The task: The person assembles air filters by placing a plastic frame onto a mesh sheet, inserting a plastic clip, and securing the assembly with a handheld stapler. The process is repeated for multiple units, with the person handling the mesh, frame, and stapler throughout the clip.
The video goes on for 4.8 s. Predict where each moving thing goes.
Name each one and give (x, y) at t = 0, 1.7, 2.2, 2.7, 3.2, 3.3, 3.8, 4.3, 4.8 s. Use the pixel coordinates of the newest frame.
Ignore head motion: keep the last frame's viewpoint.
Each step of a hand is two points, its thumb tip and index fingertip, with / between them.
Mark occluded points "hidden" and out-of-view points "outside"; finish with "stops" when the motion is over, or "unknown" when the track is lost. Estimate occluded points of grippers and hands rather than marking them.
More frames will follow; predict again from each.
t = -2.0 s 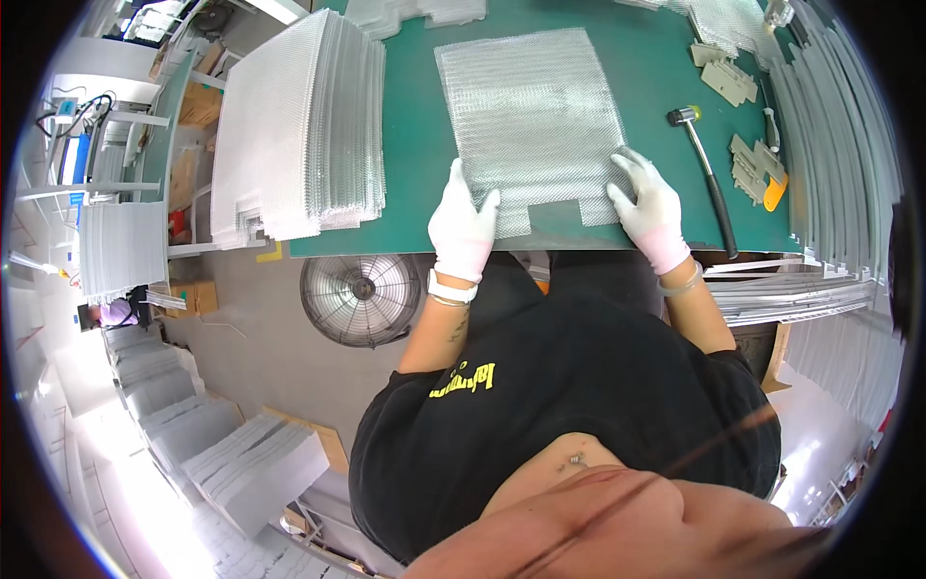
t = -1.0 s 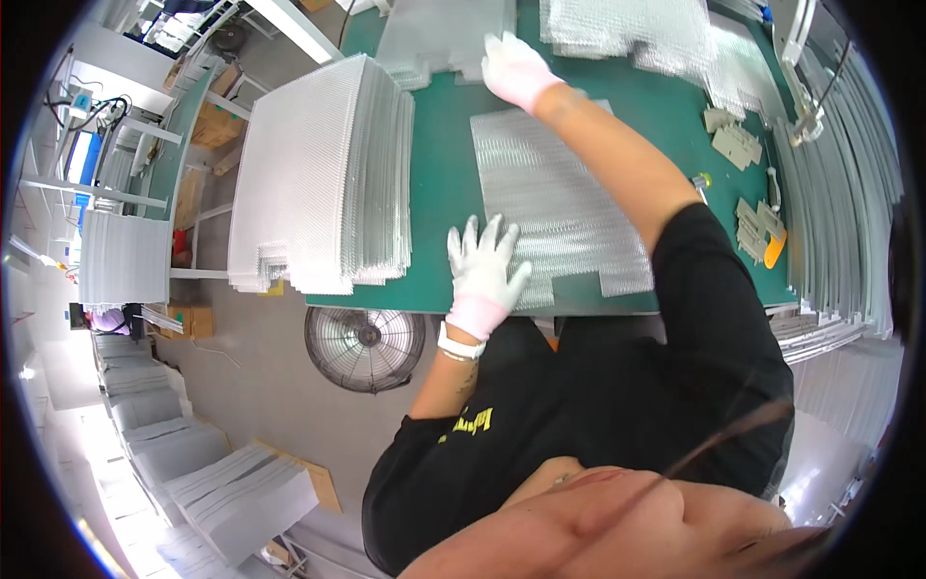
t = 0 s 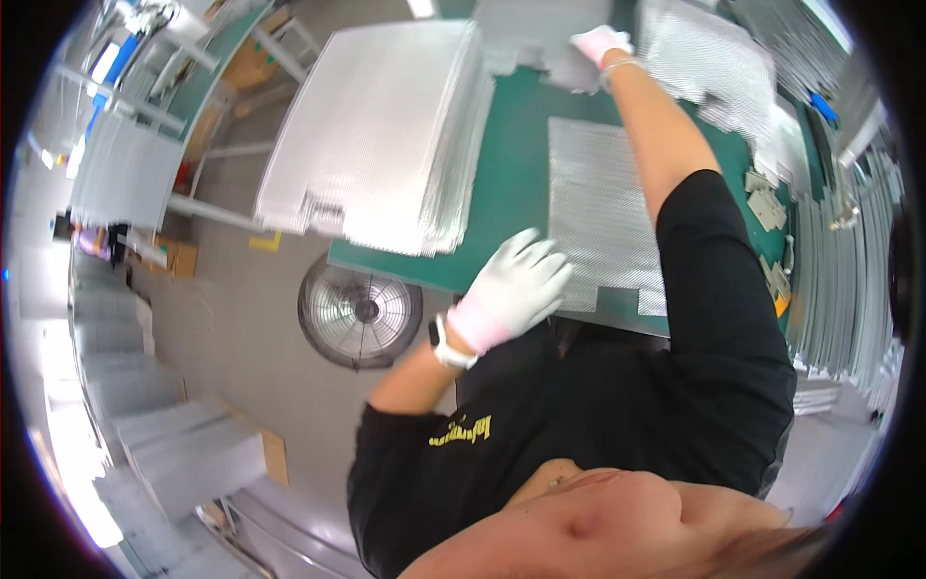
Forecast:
fine silver mesh sheet: (543, 32) hidden (691, 335) (714, 285) (695, 270) (696, 273) (671, 253) (706, 271) (653, 227)
left hand: (557, 297)/(568, 268) (621, 352)/(636, 332) (643, 310)/(653, 293) (615, 339)/(624, 318) (636, 337)/(647, 319) (636, 336)/(647, 319) (635, 332)/(644, 319) (633, 331)/(641, 322) (576, 281)/(531, 212)

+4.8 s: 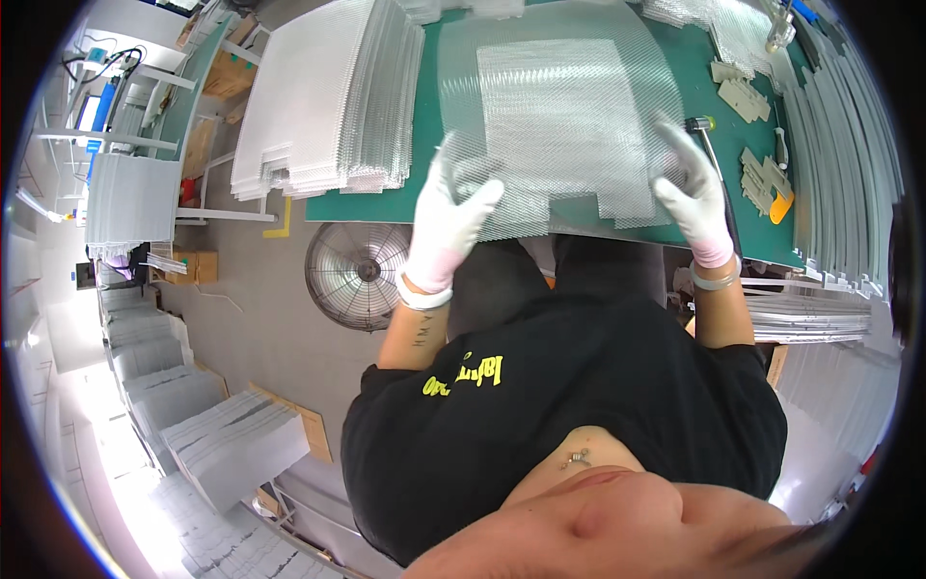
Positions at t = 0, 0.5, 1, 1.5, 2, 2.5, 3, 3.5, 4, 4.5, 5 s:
fine silver mesh sheet: (557, 109) (559, 117) (556, 127) (556, 123) (558, 120) (558, 120) (558, 120) (558, 120) hidden hidden hidden
coarse silver mesh sheet: hidden hidden hidden (750, 31) (750, 31) (761, 23) outside (564, 79) (561, 105) stops
left hand: (500, 183)/(452, 129) (522, 181)/(473, 135) (521, 185)/(477, 140) (516, 185)/(475, 137) (514, 170)/(489, 120) (513, 169)/(478, 122) (631, 156)/(611, 101) (513, 180)/(473, 138) (527, 185)/(499, 140) stops
right hand: (654, 181)/(659, 124) (635, 181)/(643, 140) (630, 186)/(635, 149) (645, 172)/(645, 150) (723, 33)/(739, 42) outside/(799, 13) (663, 123)/(733, 91) (648, 191)/(677, 130) (626, 188)/(642, 147) (625, 188)/(640, 149) (629, 190)/(639, 155)

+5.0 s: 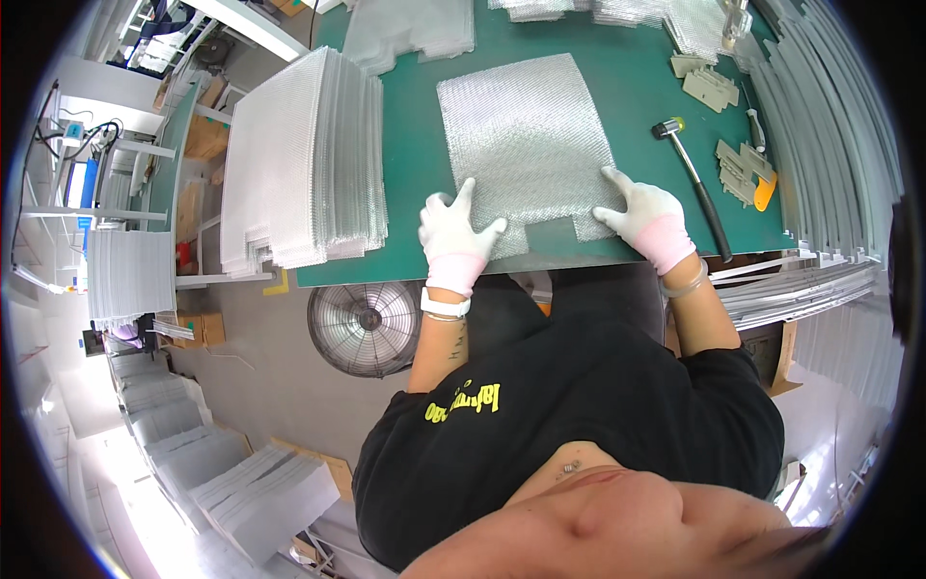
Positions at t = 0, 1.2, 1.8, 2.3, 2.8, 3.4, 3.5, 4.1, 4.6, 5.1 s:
coarse silver mesh sheet: (524, 146) (535, 182) (538, 184) (533, 186) (535, 186) (562, 208) (564, 212) (553, 182) (543, 164) (543, 164)
gray-green plastic clip: hidden (570, 284) (569, 284) (564, 292) (562, 280) (619, 286) (619, 287) (581, 253) (566, 232) (566, 232)
left hand: (500, 223)/(470, 181) (527, 268)/(542, 271) (529, 275)/(541, 280) (553, 284)/(563, 290) (544, 283)/(560, 275) (612, 265)/(625, 227) (612, 268)/(625, 231) (573, 227)/(592, 194) (592, 347)/(607, 332) (646, 304)/(657, 281)
right hand: (605, 210)/(610, 171) (583, 283)/(567, 279) (578, 286)/(566, 281) (599, 264)/(591, 272) (592, 270)/(587, 274) (640, 272)/(623, 267) (631, 267)/(618, 266) (598, 286)/(592, 278) (722, 274)/(721, 273) (651, 305)/(652, 299)

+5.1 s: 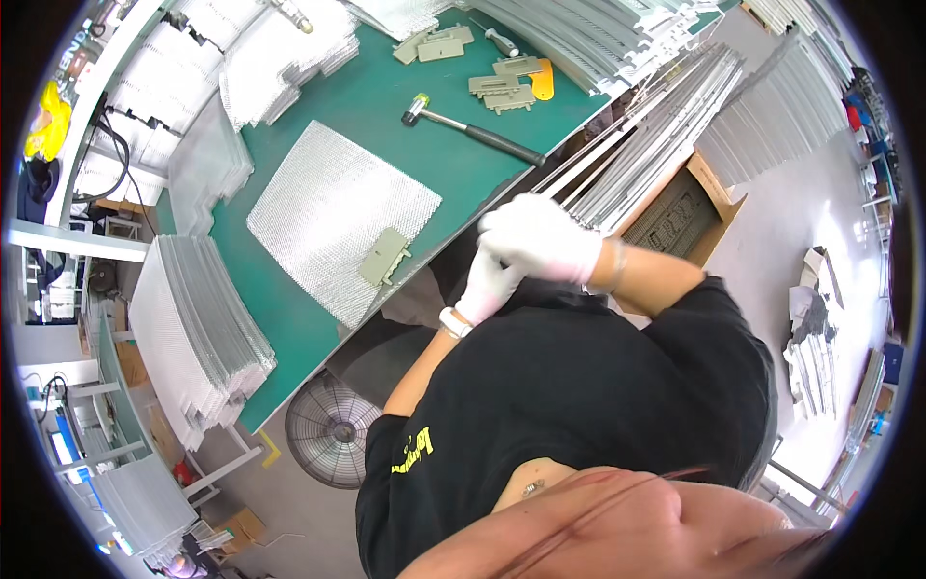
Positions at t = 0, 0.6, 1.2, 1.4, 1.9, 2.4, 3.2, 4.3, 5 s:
coarse silver mesh sheet: (340, 217) (340, 217) (340, 217) (340, 217) (349, 227) (306, 208) (300, 213) (308, 235) (222, 259)
gray-green plastic clip: (383, 256) (383, 256) (383, 256) (383, 256) (379, 290) (333, 250) (332, 253) (351, 260) (341, 315)
bendable metal frame strip: (579, 164) (476, 245) (509, 257) (494, 251) (514, 274) (482, 263) (490, 275) (494, 265) (465, 322)
left hand: (519, 259)/(516, 233) (264, 391)/(293, 372) (287, 372)/(329, 356) (337, 323)/(295, 321) (404, 255)/(420, 233) (383, 202)/(388, 192) (370, 200)/(378, 192) (300, 327)/(293, 297) (288, 415)/(284, 403)
right hand: (504, 256)/(502, 250) (606, 129)/(579, 134) (454, 52)/(449, 75) (403, 107)/(399, 119) (449, 224)/(436, 192) (423, 220)/(402, 190) (440, 237)/(416, 207) (384, 203)/(381, 203) (390, 229)/(381, 217)

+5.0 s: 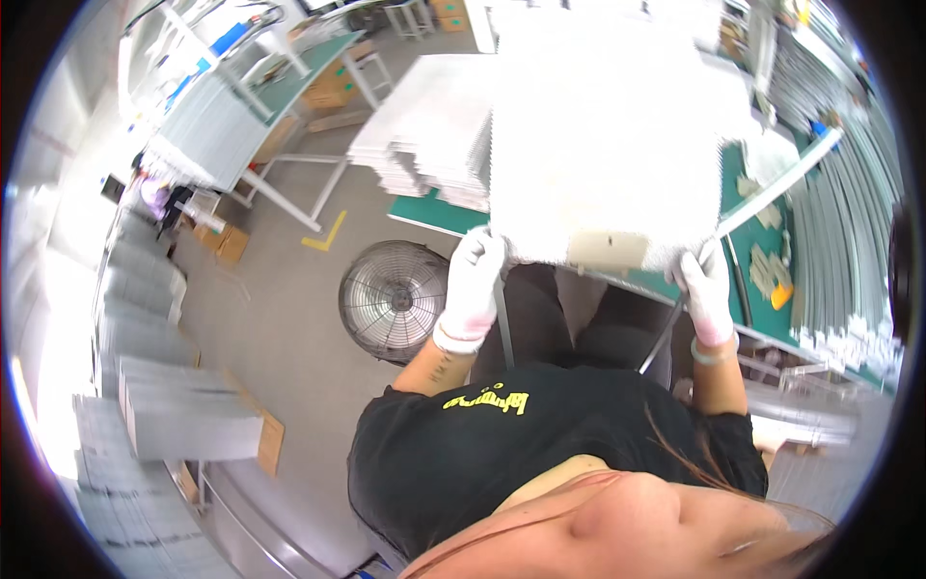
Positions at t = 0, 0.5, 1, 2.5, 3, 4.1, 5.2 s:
coarse silver mesh sheet: (605, 138) (642, 23) (650, 46) (615, 159) (616, 161) (628, 290) (618, 170)
gray-green plastic clip: (606, 249) (637, 132) (632, 154) (606, 234) (604, 235) (619, 211) (612, 218)
bendable metal frame strip: (663, 336) (598, 255) (600, 244) (604, 241) (606, 241) (616, 214) (608, 223)
left hand: (498, 242)/(506, 233) (548, 120)/(543, 92) (555, 141)/(552, 135) (541, 192)/(540, 174) (571, 210)/(526, 163) (508, 283)/(573, 277) (549, 104)/(531, 87)
right hand: (679, 251)/(681, 241) (721, 144)/(727, 164) (708, 169)/(712, 149) (677, 203)/(678, 186) (662, 207)/(694, 169) (721, 330)/(734, 323) (631, 243)/(697, 212)

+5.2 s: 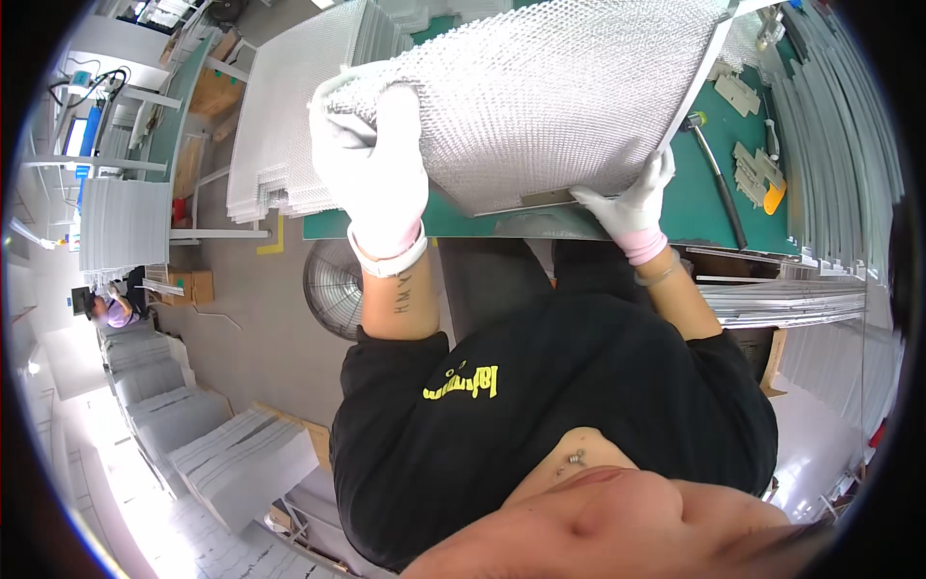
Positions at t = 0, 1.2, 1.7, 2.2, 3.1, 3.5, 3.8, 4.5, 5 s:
coarse silver mesh sheet: (543, 109) (571, 331) (579, 334) (577, 332) (574, 325) (576, 327) (593, 285) (572, 180) (554, 120)
gray-green plastic clip: (548, 198) (553, 218) hidden hidden (558, 221) (557, 223) (578, 217) (566, 207) (557, 200)
bendable metal frame strip: (544, 207) (553, 204) (612, 197) (604, 200) (560, 208) (558, 210) (578, 211) (835, 136) (559, 206)
left hand: (395, 90)/(360, 73) (462, 229)/(483, 223) (578, 233)/(598, 207) (567, 221)/(575, 199) (575, 197)/(574, 193) (574, 200)/(576, 192) (492, 247)/(518, 212) (453, 237)/(433, 213) (394, 145)/(381, 121)
right hand: (585, 183)/(666, 140) (695, 388)/(725, 370) (692, 396)/(718, 373) (693, 394)/(714, 374) (700, 385)/(712, 362) (707, 373)/(707, 361) (742, 300)/(739, 281) (627, 179)/(651, 132) (664, 104)/(659, 77)

